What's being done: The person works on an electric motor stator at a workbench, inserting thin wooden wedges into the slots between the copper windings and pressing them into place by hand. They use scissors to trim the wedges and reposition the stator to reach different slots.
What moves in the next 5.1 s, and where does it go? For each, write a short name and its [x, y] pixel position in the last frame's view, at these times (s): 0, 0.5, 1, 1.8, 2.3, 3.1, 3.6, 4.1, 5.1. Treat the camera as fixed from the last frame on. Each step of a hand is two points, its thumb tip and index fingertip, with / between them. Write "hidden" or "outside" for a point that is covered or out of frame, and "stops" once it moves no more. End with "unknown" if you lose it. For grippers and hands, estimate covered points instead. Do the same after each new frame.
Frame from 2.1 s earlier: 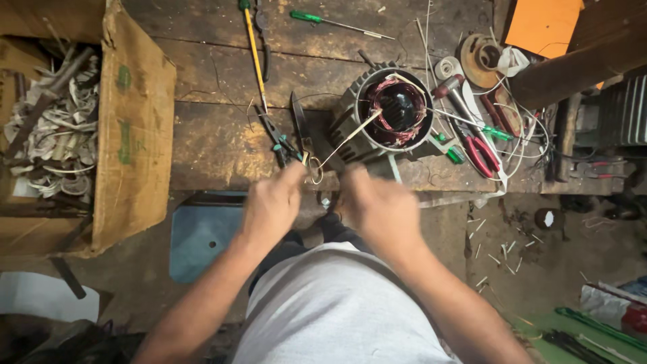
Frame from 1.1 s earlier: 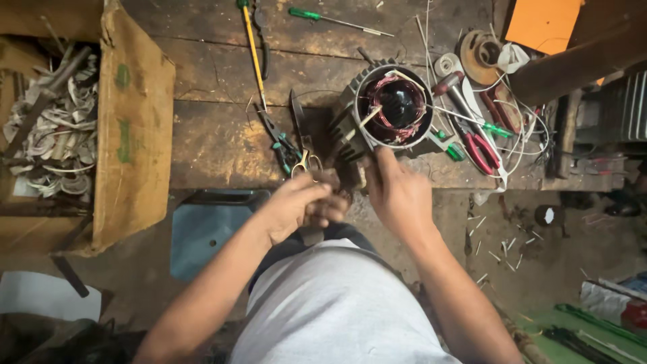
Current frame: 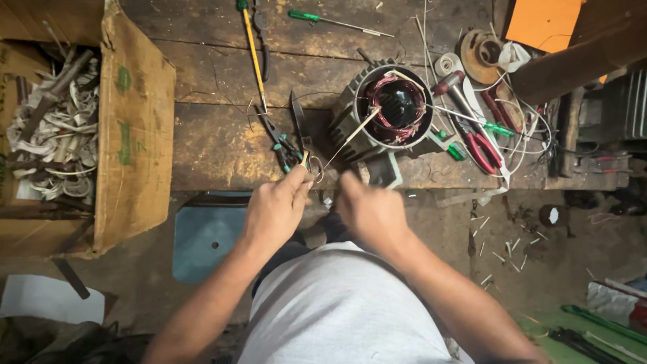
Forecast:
electric motor stator with copper windings: [390, 111] [390, 111] [390, 111] [397, 102] [409, 97] stops
flat dark metal scraping blade: hidden [466, 148] [446, 144] [349, 216] [515, 168] [433, 150] [411, 173] [388, 196] hidden
left hand: [312, 184]/[309, 181] [286, 182]/[300, 182] [400, 208]/[359, 156] [339, 85]/[343, 38] [377, 175]/[371, 173] [401, 180]/[400, 174] [392, 205]/[393, 207] [388, 200]/[385, 203] [381, 204]/[380, 193]
right hand: [345, 184]/[354, 181] [446, 166]/[441, 166] [440, 161]/[441, 154] [368, 235]/[356, 224] [512, 175]/[490, 151] [440, 166]/[438, 161] [405, 179]/[404, 166] [403, 196]/[399, 184] [400, 185]/[397, 174]

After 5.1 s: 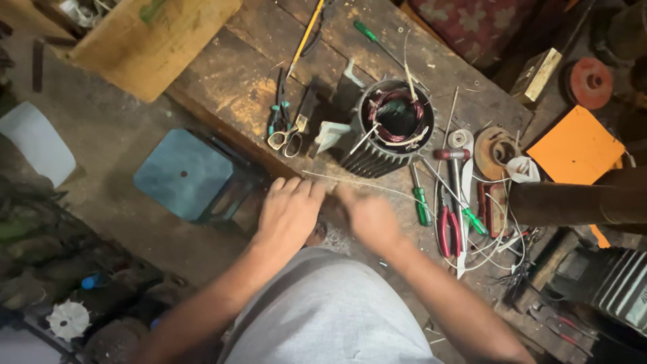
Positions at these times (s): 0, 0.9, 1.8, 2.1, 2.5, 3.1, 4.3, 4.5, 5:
flat dark metal scraping blade: hidden [332, 192] [348, 165] [354, 156] hidden hidden hidden [353, 154] hidden
left hand: [314, 197]/[321, 188] [306, 200]/[316, 183] [306, 193]/[313, 179] [310, 191]/[311, 186] [312, 187]/[320, 173] [310, 189]/[314, 183] [308, 189]/[315, 177] [311, 192]/[315, 180] [310, 189]/[322, 176]
right hand: [346, 198]/[349, 188] [352, 198]/[352, 188] [354, 186]/[359, 180] [353, 191]/[358, 184] [357, 187]/[361, 177] [349, 187]/[355, 182] [346, 192]/[353, 186] [353, 187]/[357, 181] [361, 183]/[360, 173]

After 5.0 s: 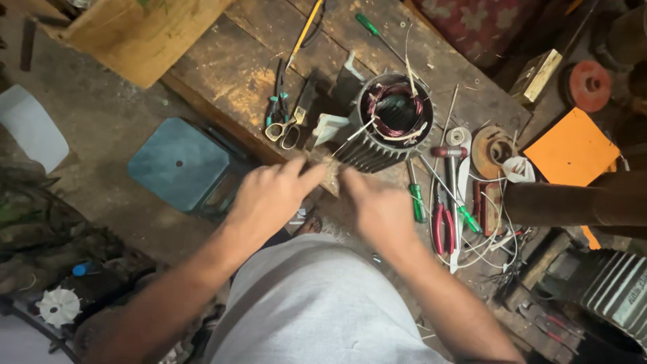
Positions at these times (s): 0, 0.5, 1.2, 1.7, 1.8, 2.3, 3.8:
flat dark metal scraping blade: hidden hidden hidden [325, 183] [351, 145] hidden [319, 185]
left hand: [305, 181]/[317, 168] [304, 181]/[310, 172] [300, 179]/[316, 167] [300, 180]/[307, 171] [299, 181]/[305, 173] [300, 176]/[312, 166] [302, 176]/[305, 168]
right hand: [357, 177]/[357, 167] [344, 188]/[348, 178] [356, 180]/[356, 171] [338, 189]/[341, 175] [344, 178]/[350, 173] [354, 180]/[366, 179] [327, 193]/[329, 178]

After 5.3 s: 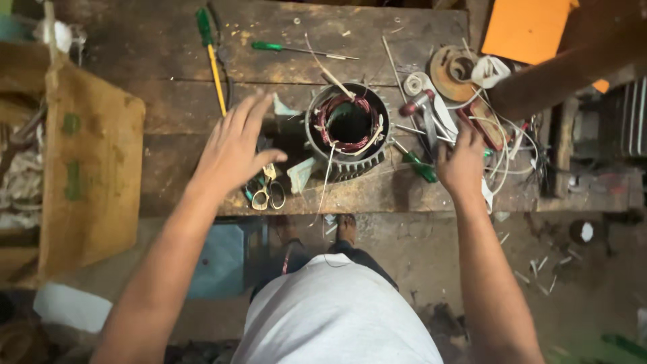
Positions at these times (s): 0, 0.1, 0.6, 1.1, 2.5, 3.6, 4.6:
electric motor stator with copper windings: [344, 126] [344, 126] [344, 140] stops
left hand: [285, 154]/[266, 91] [298, 143]/[282, 66] [310, 177]/[286, 158] [364, 235]/[348, 202] [305, 211]/[305, 197] [365, 164]/[369, 146] [382, 169]/[392, 160]
right hand: [441, 138]/[458, 118] [447, 149]/[456, 138] [387, 165]/[398, 139] [405, 71]/[379, 75] [401, 144]/[400, 138] [377, 182]/[386, 175] [360, 199]/[378, 182]

